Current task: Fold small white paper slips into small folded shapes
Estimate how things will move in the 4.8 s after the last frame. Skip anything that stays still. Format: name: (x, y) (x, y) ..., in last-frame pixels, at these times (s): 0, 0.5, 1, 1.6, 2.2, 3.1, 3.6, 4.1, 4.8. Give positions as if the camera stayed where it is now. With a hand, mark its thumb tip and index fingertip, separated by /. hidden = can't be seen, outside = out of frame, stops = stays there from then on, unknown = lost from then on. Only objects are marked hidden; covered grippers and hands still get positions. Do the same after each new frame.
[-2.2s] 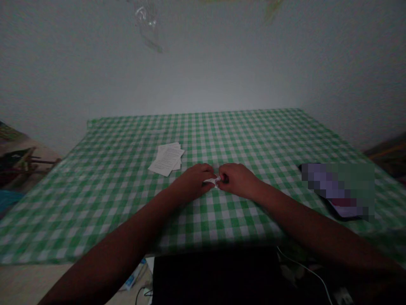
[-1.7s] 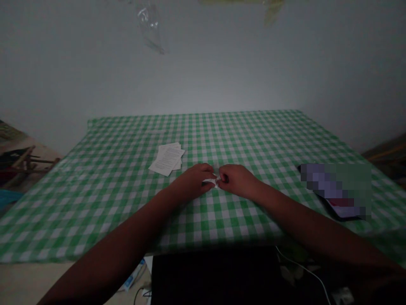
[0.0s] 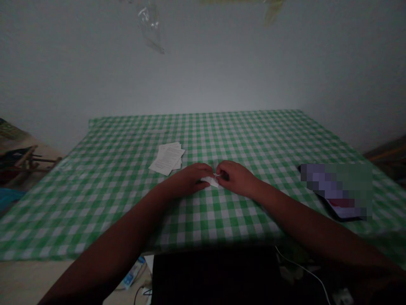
small folded white paper slip: (213, 180) (211, 180) (213, 175) (215, 172) (213, 174) (213, 175) (212, 173) (211, 173) (207, 169)
left hand: (208, 186)/(216, 180) (208, 184)/(215, 180) (210, 179)/(212, 176) (212, 183)/(215, 180) (197, 177)/(213, 177) (209, 180)/(216, 180) (213, 180)/(213, 179) (212, 178)/(213, 177) (203, 172)/(207, 173)
right hand: (218, 179)/(218, 177) (217, 184)/(216, 182) (221, 172)/(217, 175) (225, 171)/(219, 168) (223, 168)/(223, 172) (217, 177)/(215, 177) (216, 174)/(216, 174) (216, 173)/(215, 174) (218, 181)/(207, 174)

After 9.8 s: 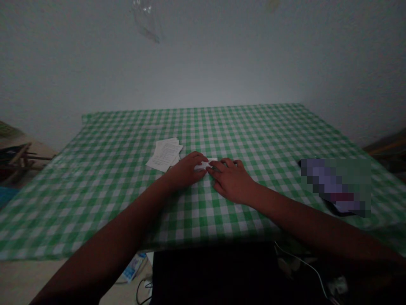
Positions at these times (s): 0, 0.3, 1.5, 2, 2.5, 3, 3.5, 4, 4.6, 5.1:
right hand: (215, 182)/(207, 169) (215, 181)/(207, 169) (208, 175)/(209, 169) (215, 174)/(208, 168) (216, 175)/(207, 168) (217, 177)/(207, 169) (211, 171)/(210, 161) (214, 170)/(217, 162) (219, 166)/(221, 160) (219, 164)/(223, 158)

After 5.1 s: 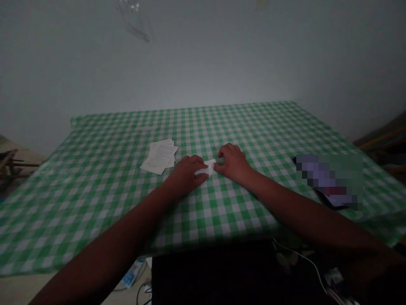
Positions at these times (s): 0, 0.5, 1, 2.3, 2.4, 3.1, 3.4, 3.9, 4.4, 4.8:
right hand: (215, 164)/(219, 158) (210, 173)/(214, 165) (215, 167)/(218, 161) (213, 172)/(210, 167) (212, 174)/(210, 168) (211, 174)/(211, 168) (211, 169)/(211, 169) stops

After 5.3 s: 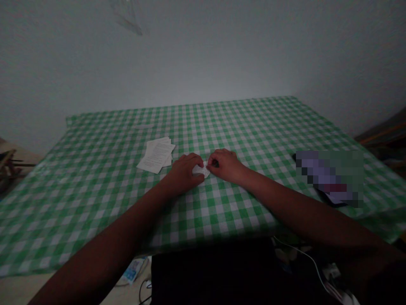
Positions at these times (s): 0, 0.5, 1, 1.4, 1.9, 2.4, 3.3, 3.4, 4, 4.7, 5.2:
right hand: (208, 167)/(209, 167) (208, 167)/(209, 167) (208, 167)/(209, 166) (208, 166)/(209, 166) (208, 174)/(210, 166) (208, 174)/(210, 166) (210, 171)/(206, 169) (211, 172)/(205, 169) (212, 178)/(205, 171) (212, 172)/(205, 171) (209, 174)/(207, 167)

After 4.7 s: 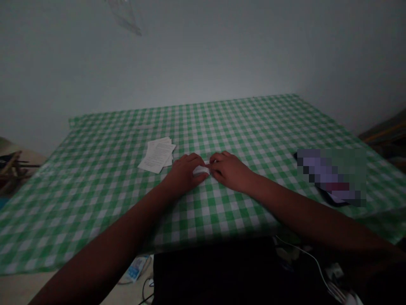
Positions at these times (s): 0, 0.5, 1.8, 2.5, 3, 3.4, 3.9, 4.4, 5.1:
left hand: (206, 174)/(206, 168) (206, 176)/(207, 168) (203, 176)/(207, 169) (200, 178)/(208, 169) (198, 181)/(208, 169) (198, 179)/(207, 168) (198, 176)/(206, 168) (192, 174)/(203, 173) (200, 172)/(202, 171)
right hand: (212, 172)/(206, 171) (210, 174)/(207, 166) (219, 160)/(220, 154) (218, 161)/(218, 156) (218, 160)/(219, 161) (213, 170)/(213, 171) (212, 172)/(207, 173) (211, 172)/(209, 175) (210, 173)/(211, 174)

